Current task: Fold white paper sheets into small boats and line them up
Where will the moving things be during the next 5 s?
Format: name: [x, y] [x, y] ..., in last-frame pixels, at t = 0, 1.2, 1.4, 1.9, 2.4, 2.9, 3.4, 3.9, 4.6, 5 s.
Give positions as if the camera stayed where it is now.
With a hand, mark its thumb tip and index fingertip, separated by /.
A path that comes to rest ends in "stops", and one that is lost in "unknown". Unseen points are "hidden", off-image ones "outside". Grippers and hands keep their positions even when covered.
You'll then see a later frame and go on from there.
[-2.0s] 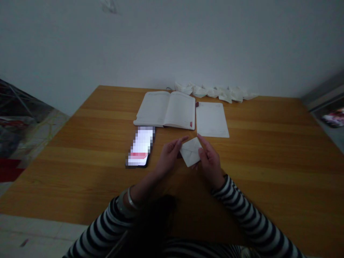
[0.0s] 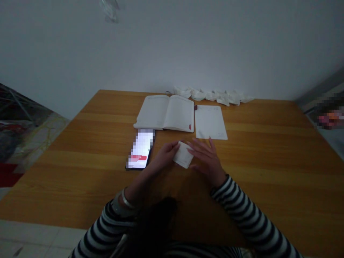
white folded paper boat: [184, 155] [193, 146] [193, 147] [194, 147] [196, 152] [194, 158] [192, 157] [194, 155] [196, 153] [198, 150]
left hand: [184, 146]/[187, 144] [187, 149]/[187, 148] [187, 147]/[186, 150] [188, 147]/[178, 145] [192, 151]/[183, 143] [193, 154]/[192, 163] [191, 152]/[192, 160] [193, 158]/[194, 146] [195, 159]/[202, 158] [196, 158]/[204, 154]
right hand: [190, 164]/[185, 153] [197, 152]/[200, 155] [199, 149]/[201, 157] [200, 149]/[206, 155] [192, 154]/[198, 137] [194, 151]/[193, 142] [193, 152]/[187, 146] [197, 149]/[194, 139] [195, 154]/[193, 142] [196, 153]/[194, 141]

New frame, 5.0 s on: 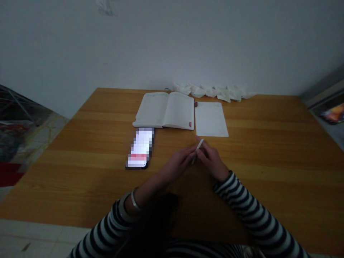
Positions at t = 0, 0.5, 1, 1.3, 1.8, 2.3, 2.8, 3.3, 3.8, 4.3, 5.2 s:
white folded paper boat: [198, 148] [195, 147] [197, 161] [191, 148] [192, 148] [193, 151] [194, 151] [192, 150] [192, 149] [193, 152] [198, 149]
left hand: [196, 155]/[204, 151] [193, 156]/[199, 147] [197, 160]/[195, 170] [189, 154]/[192, 153] [192, 150]/[194, 150] [189, 147]/[192, 154] [189, 150]/[188, 148] [193, 160]/[198, 146] [188, 146]/[188, 150] [194, 149]/[195, 151] [192, 149]/[192, 154]
right hand: [196, 150]/[193, 138] [195, 153]/[191, 140] [201, 149]/[199, 153] [191, 156]/[191, 138] [197, 149]/[195, 146] [194, 152]/[192, 151] [187, 155]/[190, 155] [194, 158]/[192, 139] [197, 150]/[198, 153] [197, 148]/[203, 140] [197, 151]/[192, 146]

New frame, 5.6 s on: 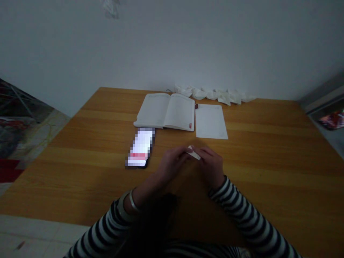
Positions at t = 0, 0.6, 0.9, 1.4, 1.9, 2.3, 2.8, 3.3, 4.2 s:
left hand: [188, 156]/[192, 154] [190, 151]/[190, 153] [190, 147]/[184, 152] [191, 151]/[187, 140] [193, 151]/[187, 141] [192, 152]/[187, 161] [191, 151]/[193, 148] [187, 153]/[188, 151] [191, 154]/[191, 155]
right hand: [198, 155]/[191, 148] [197, 154]/[199, 158] [197, 151]/[199, 153] [199, 149]/[200, 157] [198, 149]/[203, 150] [193, 152]/[192, 150] [194, 151]/[189, 146] [195, 153]/[193, 149] [194, 152]/[195, 155]

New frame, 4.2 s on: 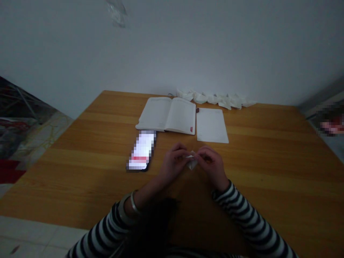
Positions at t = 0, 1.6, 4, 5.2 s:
white folded paper boat: [191, 161] [196, 151] [199, 149] [193, 155]
left hand: [192, 158]/[192, 159] [183, 146]/[179, 151] [196, 160]/[204, 155] [189, 163]/[199, 150]
right hand: [195, 156]/[196, 159] [210, 147]/[208, 150] [196, 152]/[193, 143] [194, 157]/[195, 142]

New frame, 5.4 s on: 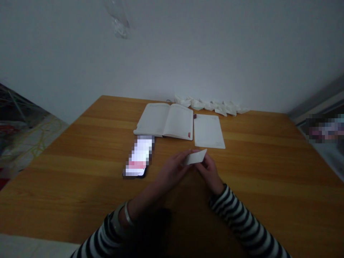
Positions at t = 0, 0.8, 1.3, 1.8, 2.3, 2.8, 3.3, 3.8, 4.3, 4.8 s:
white folded paper boat: [196, 158] [199, 167] [195, 164] [194, 168] [194, 167] [194, 168] [194, 168] [215, 99] [207, 98] [207, 99]
left hand: [190, 166]/[194, 153] [191, 170]/[194, 164] [187, 169]/[188, 159] [183, 168]/[192, 164] [190, 167]/[197, 167] [193, 170]/[200, 168] [194, 173]/[201, 171] [185, 165]/[198, 161] stops
right hand: [194, 161]/[193, 153] [194, 172]/[199, 165] [194, 172]/[196, 163] [194, 160]/[198, 170] [192, 169]/[194, 172] [190, 168]/[194, 175] [192, 169]/[197, 175] [218, 98]/[219, 100] [211, 98]/[212, 98] [209, 101]/[210, 102]

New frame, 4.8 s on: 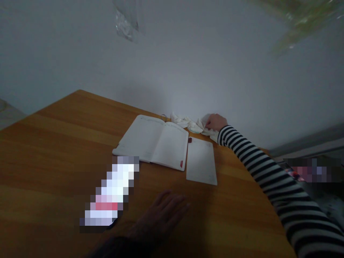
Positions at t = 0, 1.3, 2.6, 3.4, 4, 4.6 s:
white folded paper boat: [205, 123] [204, 127] [210, 141] [201, 232] [195, 219] [194, 225]
white folded paper boat: hidden hidden [206, 131] [172, 214] [181, 224] [179, 226]
left hand: [177, 213]/[189, 206] [174, 209]/[186, 203] [170, 203]/[183, 198] [176, 202]/[178, 196] [182, 217]/[184, 196] [187, 241]/[183, 190]
right hand: [207, 127]/[207, 127] [206, 129]/[205, 128] [213, 141]/[210, 143] [196, 222]/[189, 217] [192, 211]/[188, 214] [193, 217]/[191, 218]

